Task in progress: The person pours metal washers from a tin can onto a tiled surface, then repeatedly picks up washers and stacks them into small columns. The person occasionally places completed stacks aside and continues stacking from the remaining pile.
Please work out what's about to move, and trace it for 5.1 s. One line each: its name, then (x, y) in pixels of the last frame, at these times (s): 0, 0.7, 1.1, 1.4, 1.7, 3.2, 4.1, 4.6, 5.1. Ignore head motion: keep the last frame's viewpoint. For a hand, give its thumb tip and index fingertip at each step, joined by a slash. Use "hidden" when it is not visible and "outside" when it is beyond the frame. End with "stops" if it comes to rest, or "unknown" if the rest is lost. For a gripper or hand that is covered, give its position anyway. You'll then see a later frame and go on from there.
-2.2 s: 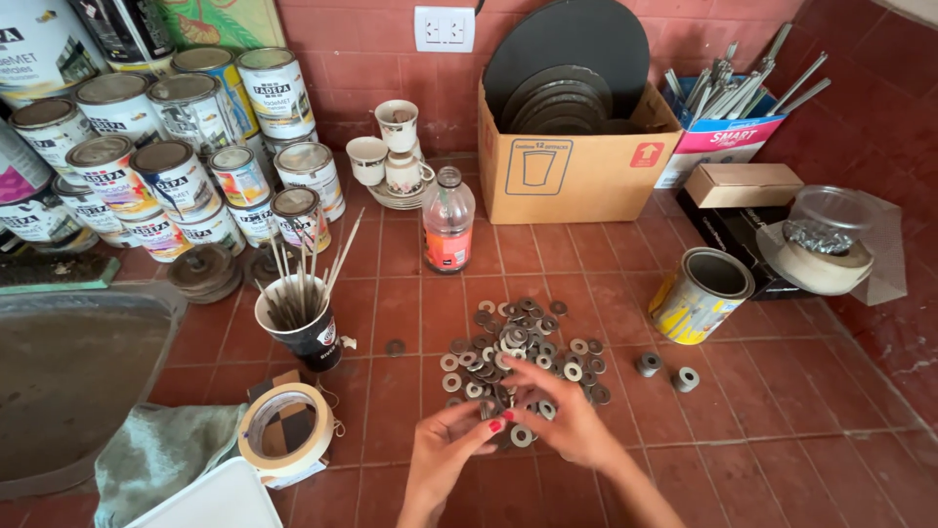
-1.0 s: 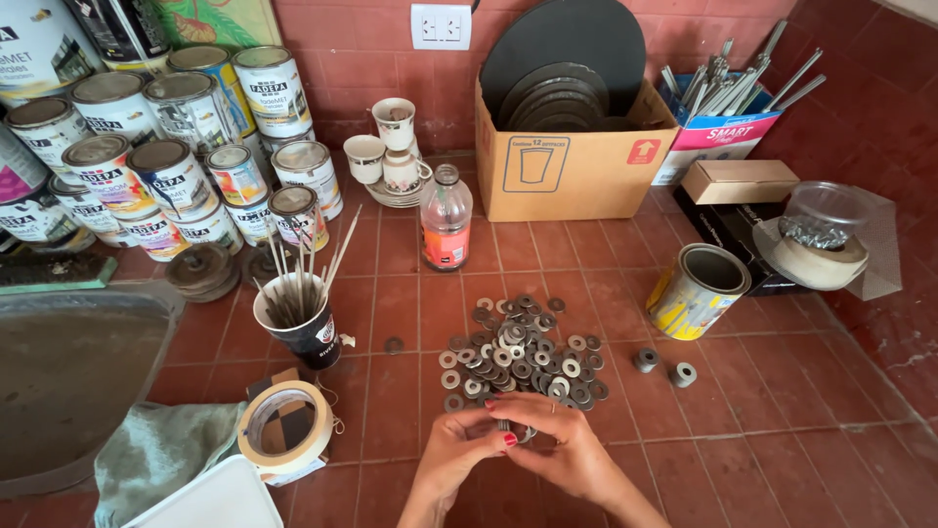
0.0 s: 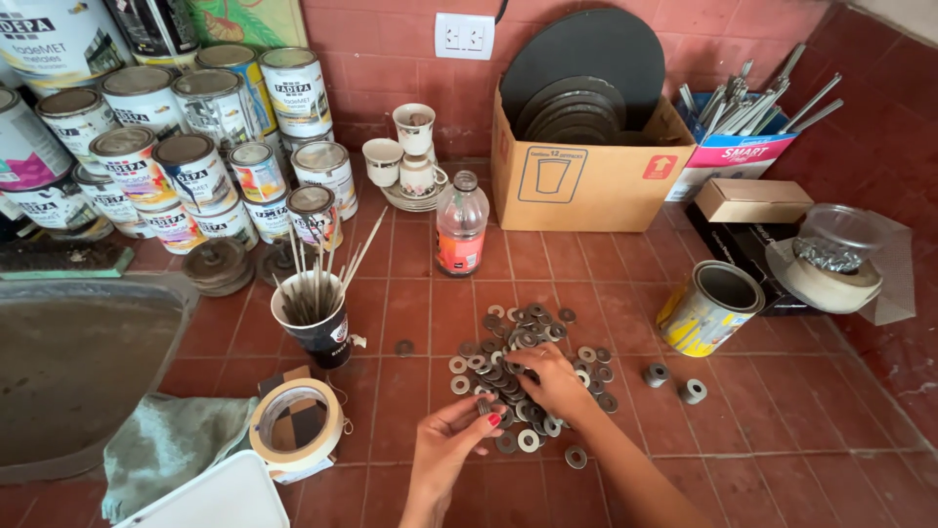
stack of metal washers: (487, 408) (505, 407) (518, 417) (525, 417) (507, 407) (508, 407) (520, 425) (510, 417) (510, 420)
left hand: (495, 415)/(492, 394) (510, 418)/(508, 398) (522, 427)/(526, 407) (533, 431)/(533, 406) (517, 421)/(514, 396) (517, 419)/(522, 409) (527, 437)/(530, 416) (526, 429)/(522, 410) (525, 431)/(522, 413)
right hand: (522, 376)/(506, 357) (517, 426)/(510, 389) (512, 435)/(503, 403) (516, 439)/(508, 402) (557, 401)/(546, 376) (526, 416)/(529, 380) (515, 449)/(504, 413) (556, 410)/(558, 389) (529, 423)/(535, 397)

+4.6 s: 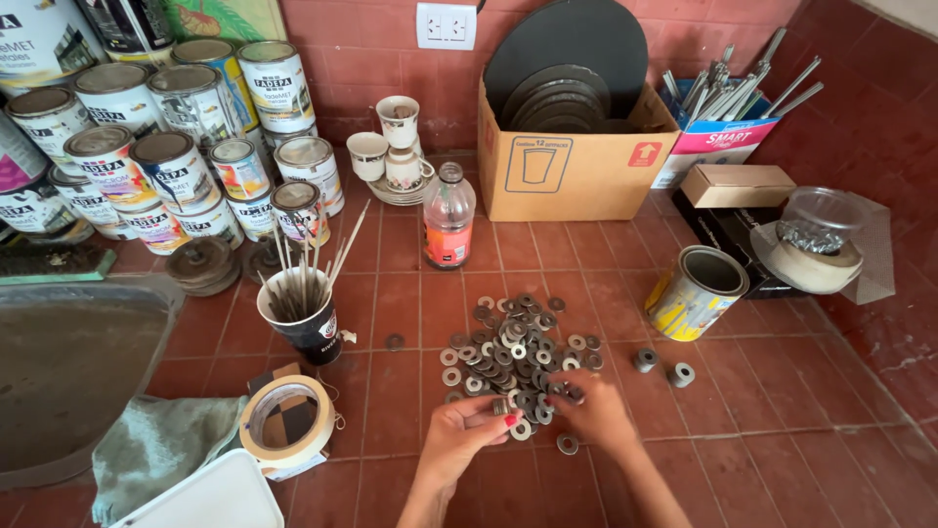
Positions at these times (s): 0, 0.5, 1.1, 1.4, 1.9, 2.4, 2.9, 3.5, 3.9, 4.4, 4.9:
stack of metal washers: (501, 406) (501, 409) (505, 410) (511, 416) (515, 424) (490, 407) (488, 407) (496, 400) (508, 410) (517, 411) (500, 409)
left hand: (517, 418)/(513, 399) (515, 420)/(513, 403) (515, 423)/(515, 401) (518, 430)/(517, 408) (525, 437)/(526, 418) (504, 420)/(499, 398) (501, 418)/(495, 397) (505, 411)/(505, 394) (515, 423)/(519, 403) (524, 421)/(528, 403) (511, 419)/(512, 406)
right hand: (547, 398)/(549, 378) (521, 413)/(527, 386) (519, 433)/(509, 398) (514, 442)/(503, 393) (509, 447)/(498, 411) (545, 363)/(540, 343) (512, 338)/(515, 319) (515, 419)/(503, 384) (511, 443)/(498, 396) (516, 437)/(508, 398) (578, 378)/(567, 358)

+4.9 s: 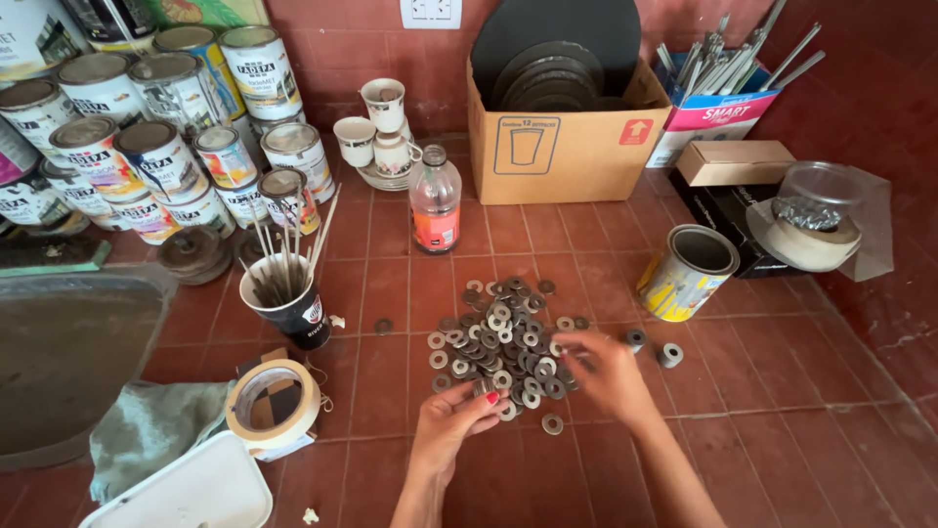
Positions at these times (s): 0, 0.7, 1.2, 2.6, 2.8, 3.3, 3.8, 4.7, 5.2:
stack of metal washers: (485, 387) (510, 401) (509, 399) (491, 397) (488, 396) (489, 395) (490, 397) (512, 407) (536, 422)
left hand: (496, 397)/(498, 384) (526, 414)/(521, 395) (521, 412)/(519, 391) (505, 404)/(506, 396) (502, 403)/(503, 393) (505, 402)/(505, 392) (506, 404)/(506, 393) (525, 417)/(529, 397) (526, 418)/(537, 412)
right hand: (565, 356)/(554, 337) (556, 354)/(552, 328) (532, 421)/(520, 383) (545, 352)/(540, 334) (532, 348)/(532, 332) (553, 356)/(551, 341) (546, 356)/(551, 328) (525, 434)/(514, 391) (527, 442)/(513, 423)

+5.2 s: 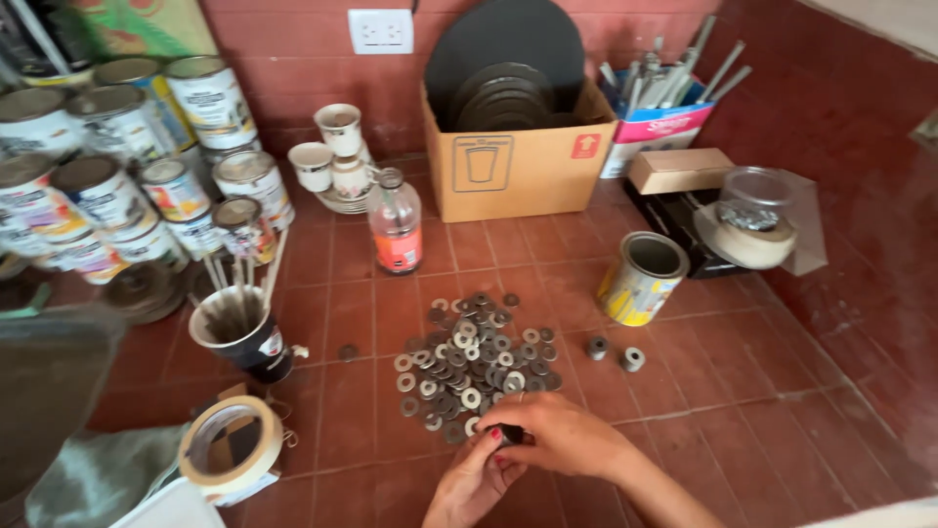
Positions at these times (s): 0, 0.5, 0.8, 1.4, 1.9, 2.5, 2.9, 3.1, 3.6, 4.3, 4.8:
stack of metal washers: (509, 434) (580, 429) (673, 363) (656, 369) (654, 370) (661, 366) stops
stack of metal washers: hidden hidden hidden hidden hidden hidden hidden hidden (478, 397) (439, 456) (443, 427)
left hand: (500, 431)/(510, 424) (550, 470)/(568, 464) (541, 469)/(553, 460) (540, 474)/(546, 462) (540, 472)/(544, 460) (473, 492)/(475, 476) (450, 508)/(448, 489) (433, 501)/(430, 482) (419, 469)/(425, 457) (439, 461)/(450, 446) (441, 431)/(453, 420)
right hand: (497, 455)/(482, 437) (578, 447)/(574, 442) (670, 378)/(661, 370) (655, 379)/(654, 370) (654, 381)/(657, 368) (702, 355)/(699, 341) (525, 413)/(521, 398) (501, 408)/(504, 392) (470, 407)/(480, 385) (434, 473)/(430, 439) (510, 412)/(500, 383)

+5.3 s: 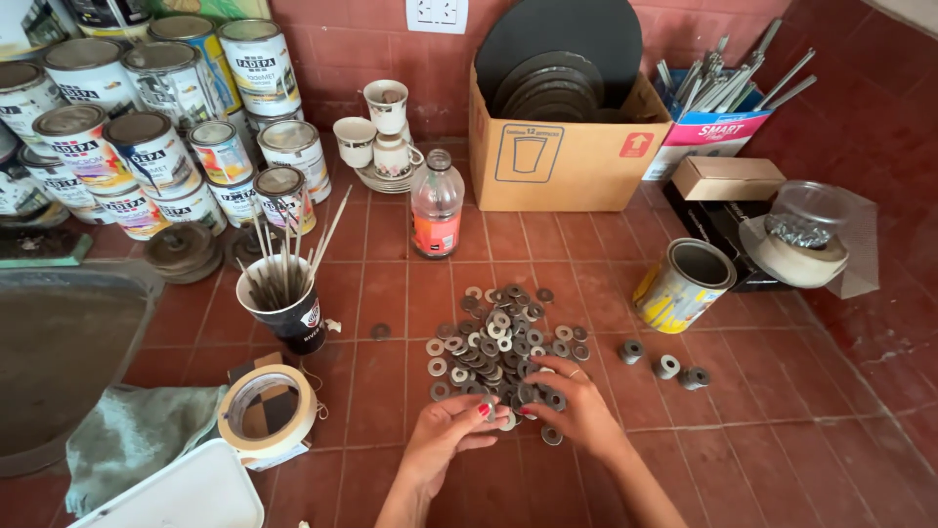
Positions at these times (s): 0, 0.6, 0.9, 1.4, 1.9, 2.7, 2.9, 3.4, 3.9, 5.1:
left hand: (487, 405)/(499, 401) (495, 419)/(503, 408) (497, 417)/(499, 399) (498, 416)/(495, 401) (499, 423)/(501, 405) (496, 419)/(499, 401) (496, 415)/(498, 402) (494, 413)/(498, 400) (496, 413)/(499, 397) (514, 423)/(516, 395)
right hand: (525, 409)/(526, 382) (498, 438)/(494, 401) (508, 424)/(506, 378) (531, 420)/(525, 392) (505, 428)/(512, 372) (523, 419)/(498, 381) (527, 408)/(513, 388) (534, 403)/(521, 393) (529, 421)/(519, 397) (504, 436)/(507, 381)

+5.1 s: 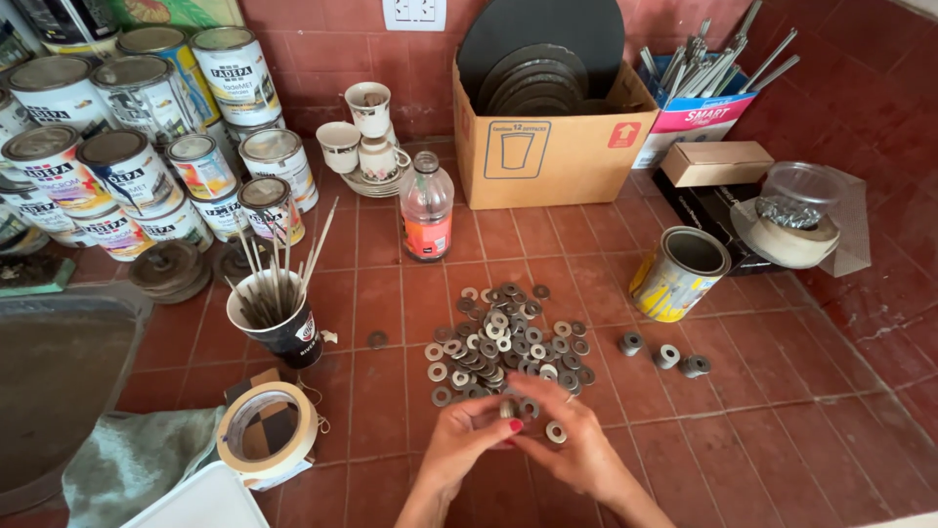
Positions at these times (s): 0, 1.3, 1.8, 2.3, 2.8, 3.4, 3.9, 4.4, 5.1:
stack of metal washers: (507, 411) (506, 412) (516, 429) (495, 415) (492, 411) (497, 405) (507, 401) (509, 403) (498, 404)
single metal washer: (555, 433) (527, 415) hidden hidden hidden hidden hidden hidden hidden
left hand: (519, 425)/(519, 396) (515, 427)/(516, 403) (524, 441)/(529, 421) (508, 427)/(508, 407) (508, 423)/(504, 405) (506, 418)/(506, 397) (516, 416)/(518, 392) (519, 419)/(524, 395) (506, 417)/(504, 392)
right hand: (510, 439)/(509, 384) (522, 436)/(521, 386) (511, 454)/(504, 417) (577, 389)/(573, 355) (550, 410)/(570, 402) (533, 416)/(531, 381) (516, 428)/(512, 389) (508, 423)/(501, 389) (557, 391)/(566, 368)

